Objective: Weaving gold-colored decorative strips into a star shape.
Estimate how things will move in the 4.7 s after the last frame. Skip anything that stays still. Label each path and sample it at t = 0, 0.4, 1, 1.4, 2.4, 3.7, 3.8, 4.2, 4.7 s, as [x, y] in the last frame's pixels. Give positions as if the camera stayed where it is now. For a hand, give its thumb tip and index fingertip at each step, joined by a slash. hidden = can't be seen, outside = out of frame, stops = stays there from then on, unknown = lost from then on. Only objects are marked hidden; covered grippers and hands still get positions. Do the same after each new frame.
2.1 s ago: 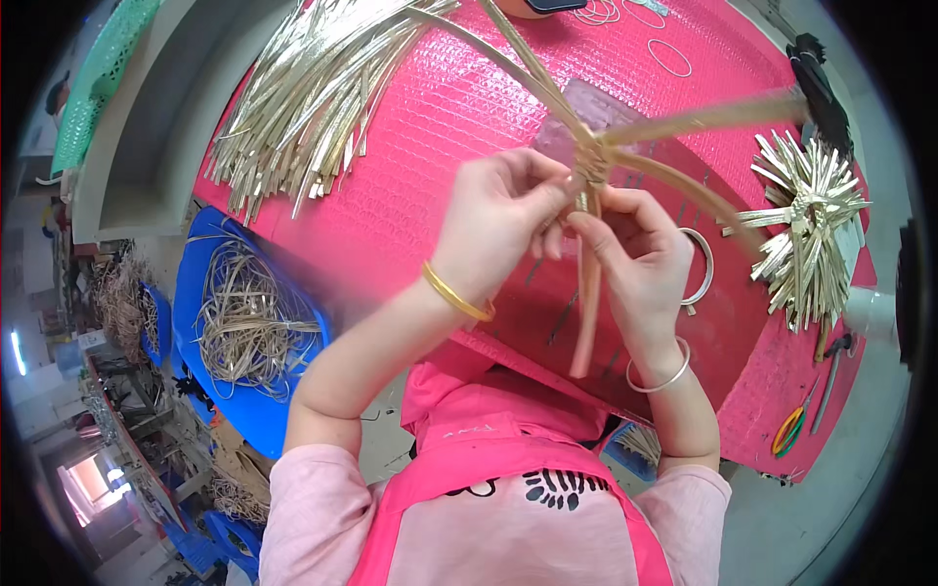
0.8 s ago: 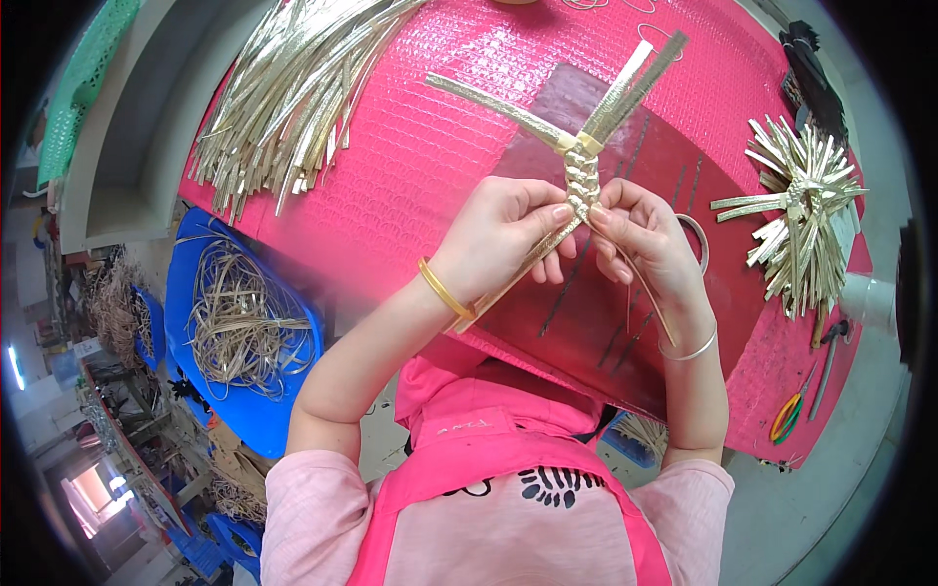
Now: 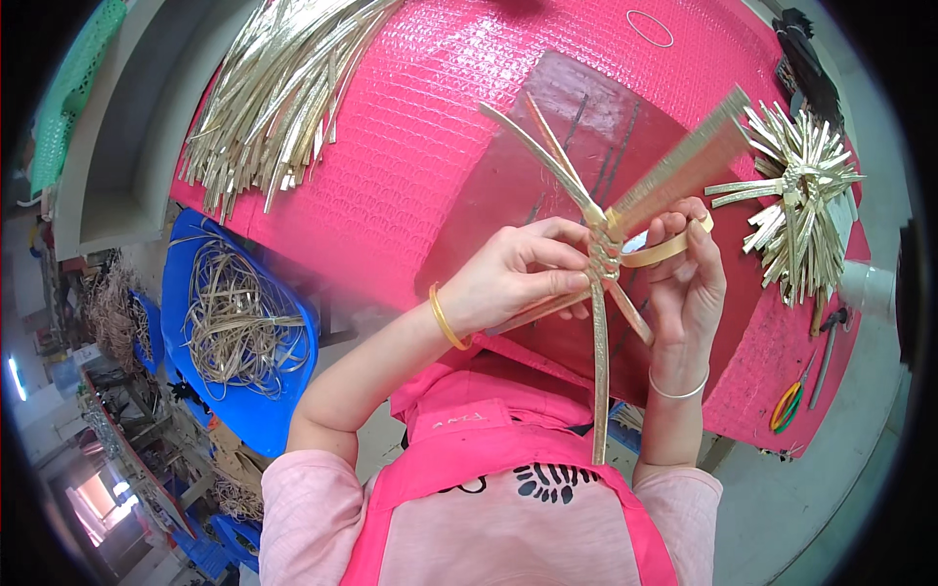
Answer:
woven gold strip star: [604, 249] [590, 245] [581, 177] [575, 186] [607, 211] [555, 159] [542, 169] [574, 169] [573, 193]
roll of yellow tape: [664, 243] [676, 263] [654, 285] [657, 274] [652, 280] [724, 314] [748, 340] [682, 281] [665, 247]
left hand: [583, 273]/[600, 275] [564, 277]/[579, 278] [568, 213]/[582, 210] [571, 229]/[584, 216] [558, 225]/[583, 221] [551, 189]/[548, 188] [508, 181]/[498, 170] [549, 206]/[537, 200] [532, 214]/[554, 216]
right hand: [697, 231]/[699, 213] [633, 235]/[650, 205] [581, 245]/[585, 243] [587, 222]/[590, 225] [588, 258]/[593, 228] [715, 257]/[704, 255] [754, 306]/[734, 281] [622, 237]/[618, 220] [612, 187]/[611, 172]

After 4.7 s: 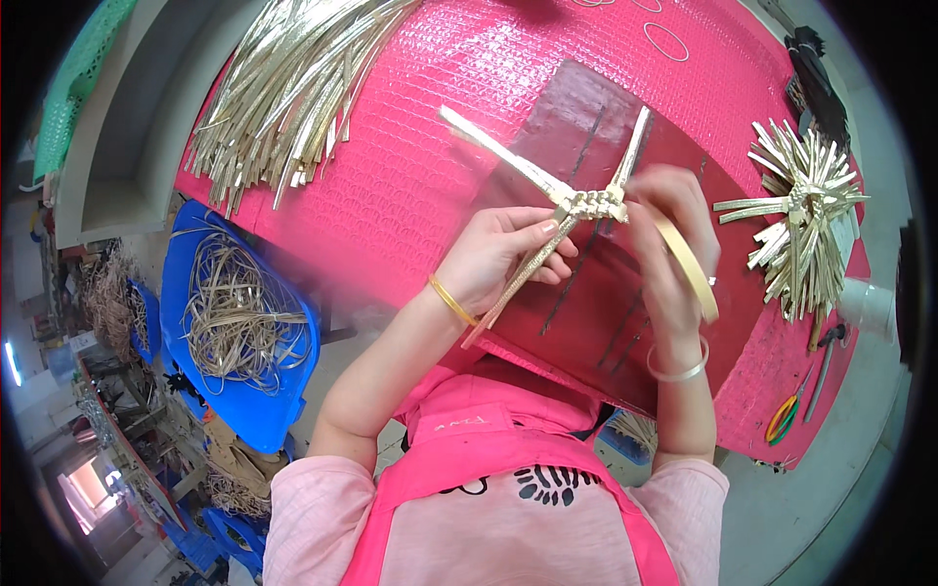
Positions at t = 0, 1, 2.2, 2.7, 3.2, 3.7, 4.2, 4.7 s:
woven gold strip star: [594, 205] [607, 215] [580, 203] [579, 213] [543, 175] [837, 212] hidden hidden
roll of yellow tape: [684, 267] [666, 304] [661, 290] [655, 298] [687, 250] [677, 262] stops
left hand: [551, 222]/[571, 226] [565, 227]/[585, 234] [567, 248]/[568, 221] [548, 252]/[553, 227] [532, 230]/[536, 205] [679, 226]/[676, 210] [492, 112]/[488, 110] [382, 19]/[383, 17]
right hand: [634, 202]/[633, 187] [603, 245]/[635, 246] [590, 251]/[595, 247] [565, 249]/[578, 250] [635, 265]/[627, 250] [840, 229]/[829, 215] [598, 160]/[571, 158] [596, 169]/[583, 175]

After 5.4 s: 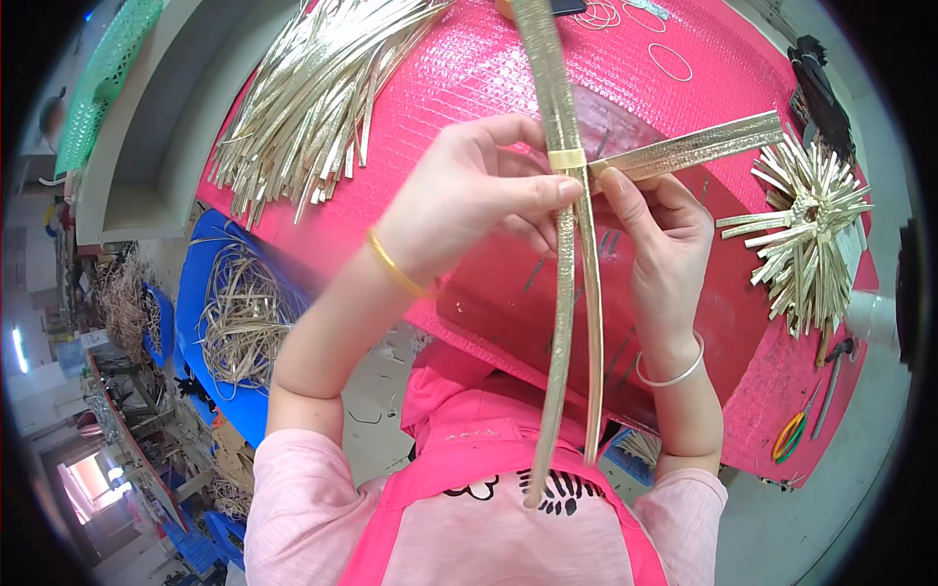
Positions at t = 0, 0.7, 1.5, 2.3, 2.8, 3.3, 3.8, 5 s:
gold strips woven into a star: [582, 168] [579, 200] [575, 193] [571, 162] [599, 176] [598, 188] [582, 193] [577, 173]
left hand: [578, 182]/[571, 165] [569, 203]/[563, 195] [551, 201]/[558, 180] [549, 142]/[560, 182] [589, 199]/[583, 198] [571, 204]/[554, 206] [561, 218]/[565, 219] [584, 193]/[582, 191]
right hand: [615, 178]/[603, 169] [598, 215]/[595, 208] [582, 207]/[573, 210] [581, 192]/[589, 173] [615, 189]/[601, 186] [601, 223]/[608, 221] [588, 211]/[578, 188] [603, 188]/[594, 169]

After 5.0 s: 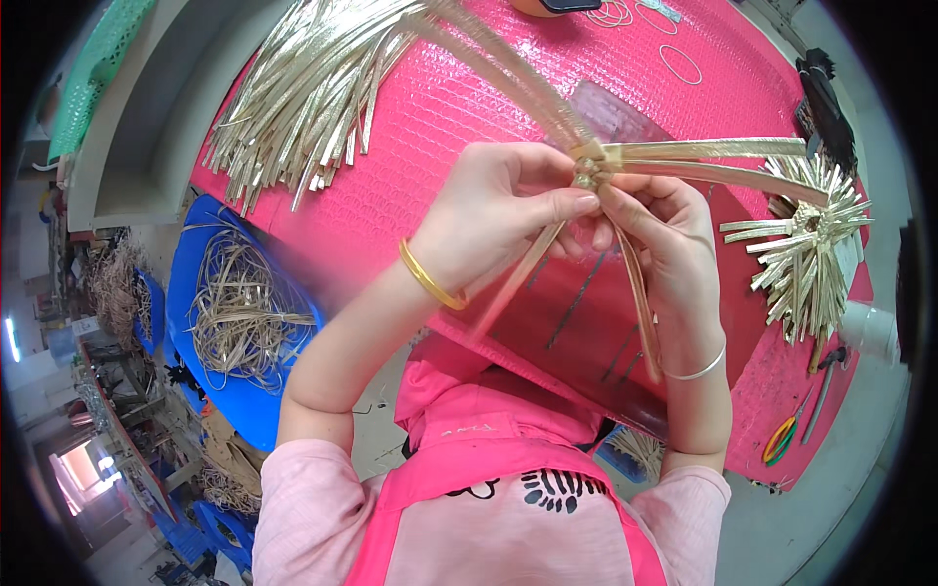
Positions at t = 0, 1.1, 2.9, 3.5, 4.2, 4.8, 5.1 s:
gold strips woven into a star: [589, 170] [582, 204] [589, 205] [608, 225] [593, 218] [580, 215] [573, 212]
left hand: [597, 191]/[592, 189] [559, 208]/[559, 205] [582, 214]/[573, 229] [592, 259]/[593, 253] [585, 242]/[581, 241] [565, 223]/[569, 219] [558, 224]/[562, 220]
right hand: [616, 187]/[606, 166] [580, 209]/[572, 210] [602, 222]/[592, 219] [634, 201]/[612, 198] [602, 239]/[593, 240] [585, 226]/[584, 212] [585, 222]/[582, 211]

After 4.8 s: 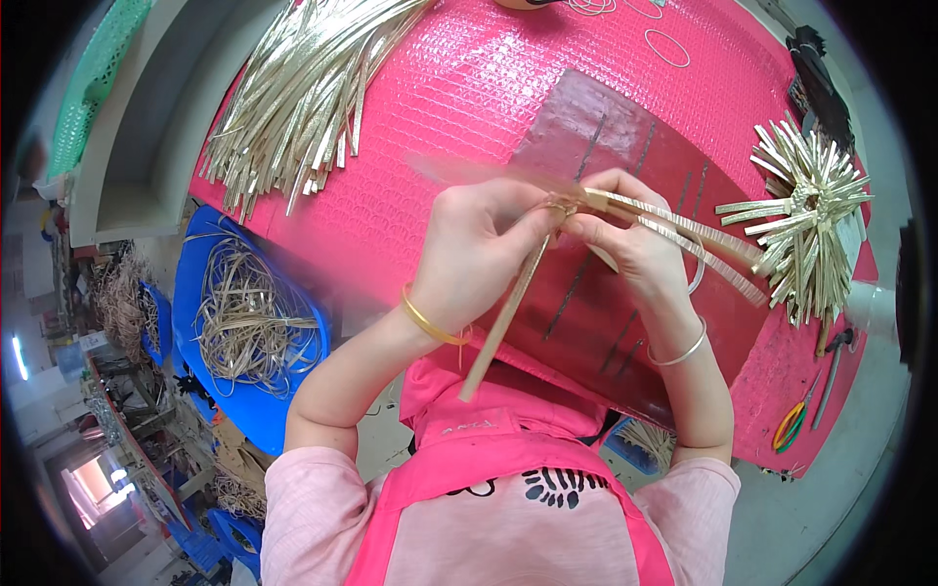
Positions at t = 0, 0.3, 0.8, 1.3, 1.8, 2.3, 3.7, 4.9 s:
roll of yellow tape: [683, 264] [683, 264] [683, 264] [683, 264] hidden hidden [673, 265] [650, 303]
gold strips woven into a star: [566, 204] [559, 201] [563, 188] [562, 181] [576, 175] [585, 204] [596, 253] [592, 289]
left hand: [550, 213]/[555, 208] [544, 214]/[549, 210] [541, 221]/[540, 208] [548, 219]/[556, 220] [572, 215]/[568, 221] [576, 235]/[570, 237] [579, 290]/[584, 293] [579, 325]/[594, 312]
right hand: [571, 214]/[571, 201] [572, 211]/[570, 200] [584, 217]/[576, 206] [581, 220]/[590, 203] [599, 211]/[589, 200] [592, 225]/[583, 225] [684, 249]/[679, 234] [669, 298]/[682, 285]

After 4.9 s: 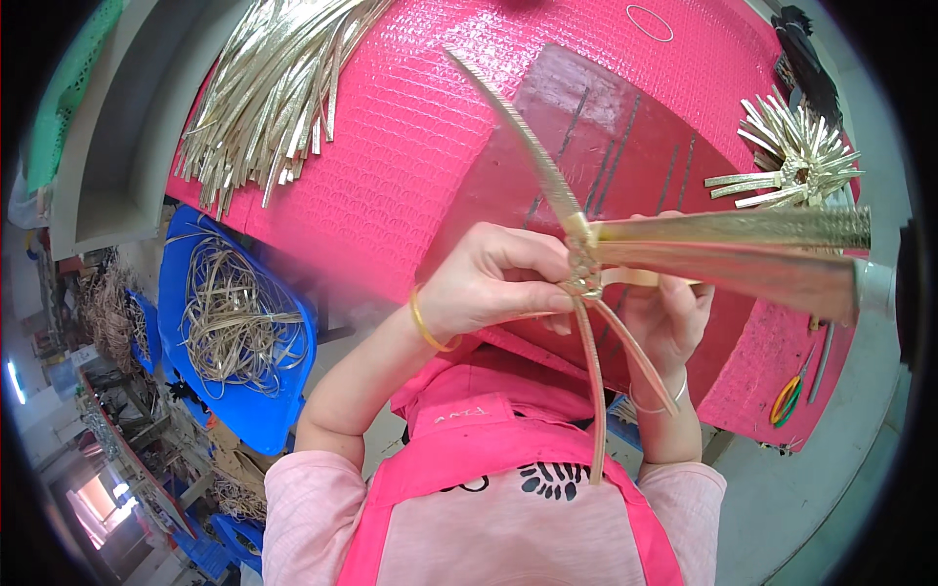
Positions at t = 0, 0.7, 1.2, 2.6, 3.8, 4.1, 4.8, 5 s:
roll of yellow tape: [645, 277] [670, 272] [654, 269] hidden [676, 299] [694, 295] [686, 267] [632, 162]
gold strips woven into a star: [583, 264] [585, 245] [575, 170] [591, 219] [544, 179] [544, 179] [500, 162] [527, 190]
left hand: [571, 303]/[585, 289] [565, 278]/[574, 276] [564, 210]/[579, 202] [560, 237]/[570, 236] [590, 309]/[595, 276] [521, 261]/[515, 260] [457, 161]/[441, 159] [497, 201]/[486, 193]
right hand: [664, 271]/[676, 257] [603, 255]/[609, 232] [583, 225]/[585, 228] [570, 230]/[581, 222] [668, 279]/[658, 194] [644, 257]/[631, 274] [613, 228]/[614, 247] [534, 161]/[561, 149]

